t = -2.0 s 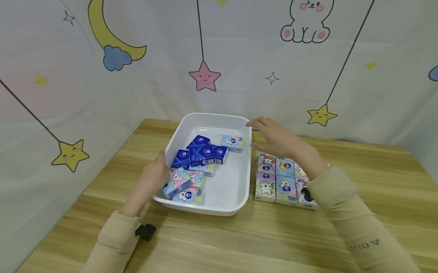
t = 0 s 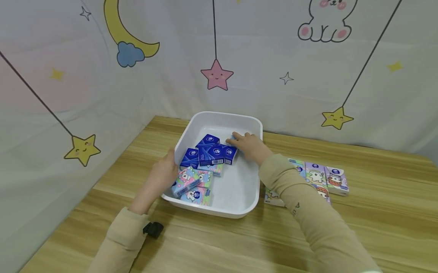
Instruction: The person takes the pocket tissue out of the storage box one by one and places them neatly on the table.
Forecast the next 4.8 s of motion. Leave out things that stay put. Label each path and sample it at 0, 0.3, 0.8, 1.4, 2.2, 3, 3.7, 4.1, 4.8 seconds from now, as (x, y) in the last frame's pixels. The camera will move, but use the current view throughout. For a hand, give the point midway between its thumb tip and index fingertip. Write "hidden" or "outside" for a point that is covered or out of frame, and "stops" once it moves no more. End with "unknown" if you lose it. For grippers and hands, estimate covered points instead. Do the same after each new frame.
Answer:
light blue tissue pack with white cartoon animal: (235, 143) (236, 141) (236, 141) (238, 140) (258, 160) (307, 183) (336, 195) (344, 199) (341, 199)
right hand: (231, 144) (232, 145) (233, 144) (234, 141) (251, 159) (295, 180) (319, 191) (329, 196) (325, 197)

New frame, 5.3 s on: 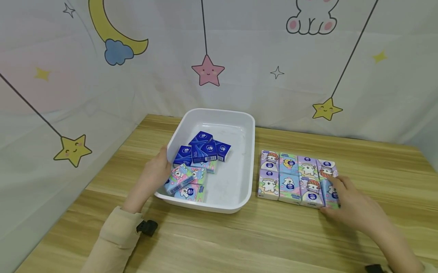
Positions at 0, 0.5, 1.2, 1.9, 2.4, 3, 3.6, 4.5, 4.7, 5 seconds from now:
right hand: (315, 191) (315, 191) (315, 191) (310, 186) (281, 175) (234, 171) (199, 171) (178, 174) stops

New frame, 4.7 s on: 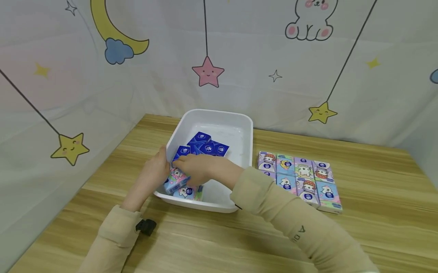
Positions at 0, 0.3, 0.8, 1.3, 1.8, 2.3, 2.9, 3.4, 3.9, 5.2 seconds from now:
pastel tissue pack with pink cartoon character: (177, 179) (176, 178) (176, 178) (176, 183) (178, 183) (185, 182) (204, 178) (229, 173) (256, 179) (266, 209)
right hand: (178, 174) (178, 176) (179, 177) (182, 186) (181, 184) (184, 182) (203, 177) (227, 173) (253, 179) (262, 208)

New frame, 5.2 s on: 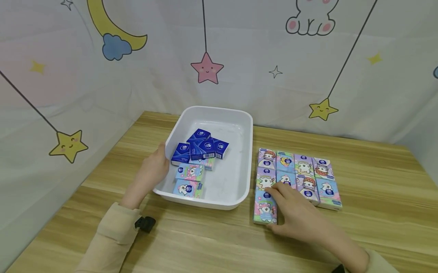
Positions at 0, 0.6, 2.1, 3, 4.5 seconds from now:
pastel tissue pack with pink cartoon character: (266, 206) (265, 206) (259, 212) stops
right hand: (261, 205) (260, 205) (255, 197) (220, 180) (188, 185)

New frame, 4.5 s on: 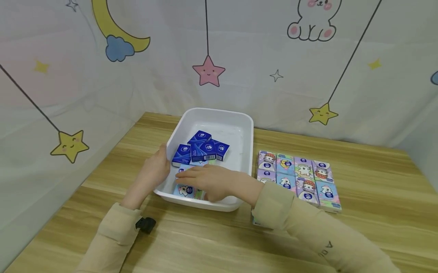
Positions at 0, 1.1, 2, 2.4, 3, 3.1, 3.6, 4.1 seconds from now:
light blue tissue pack with white cartoon animal: (188, 191) (187, 193) (191, 190) (197, 189) (216, 181) (219, 180) (234, 180) (244, 182)
right hand: (189, 186) (180, 190) (191, 187) (196, 185) (211, 180) (213, 180) (227, 180) (237, 182)

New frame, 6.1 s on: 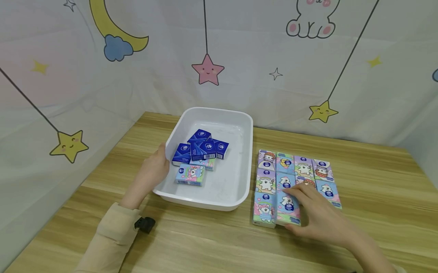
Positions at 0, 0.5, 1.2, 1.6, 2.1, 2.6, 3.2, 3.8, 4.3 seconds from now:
light blue tissue pack with white cartoon animal: (288, 207) (289, 210) (288, 212) (288, 212) (288, 212) (287, 220) (287, 220) (287, 220) hidden
right hand: (279, 206) (281, 209) (279, 211) (278, 211) (277, 212) (272, 207) (248, 196) (226, 187) (206, 185)

